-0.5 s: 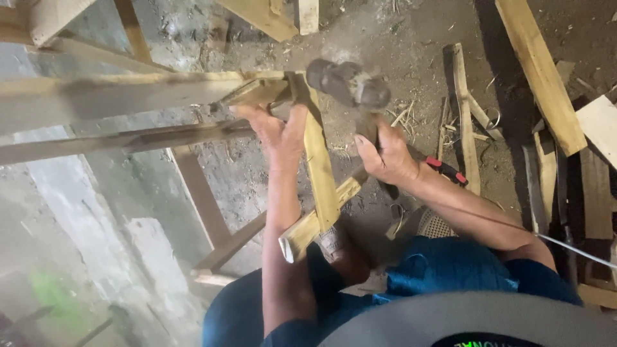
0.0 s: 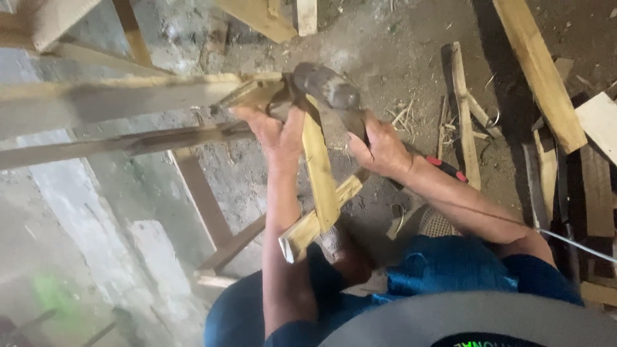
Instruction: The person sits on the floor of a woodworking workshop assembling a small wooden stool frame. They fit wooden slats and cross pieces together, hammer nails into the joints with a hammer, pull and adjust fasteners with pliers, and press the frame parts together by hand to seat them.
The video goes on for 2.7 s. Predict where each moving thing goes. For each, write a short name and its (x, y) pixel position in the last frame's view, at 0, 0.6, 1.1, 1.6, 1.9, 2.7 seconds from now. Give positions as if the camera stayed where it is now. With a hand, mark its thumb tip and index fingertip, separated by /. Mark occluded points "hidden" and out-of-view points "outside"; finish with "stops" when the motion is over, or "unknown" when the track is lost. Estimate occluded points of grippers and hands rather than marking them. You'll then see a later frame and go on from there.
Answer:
hammer with dark handle: (351, 116) (357, 127) (359, 115) (396, 98) (439, 115) (431, 120)
left hand: (274, 94)/(255, 71) (271, 94)/(263, 75) (295, 103)/(243, 75) (301, 97)/(252, 84) (301, 97)/(239, 83) (273, 98)/(247, 78)
right hand: (346, 137)/(357, 119) (349, 145)/(354, 123) (353, 137)/(357, 126) (390, 108)/(388, 110) (426, 100)/(423, 128) (309, 156)/(324, 116)

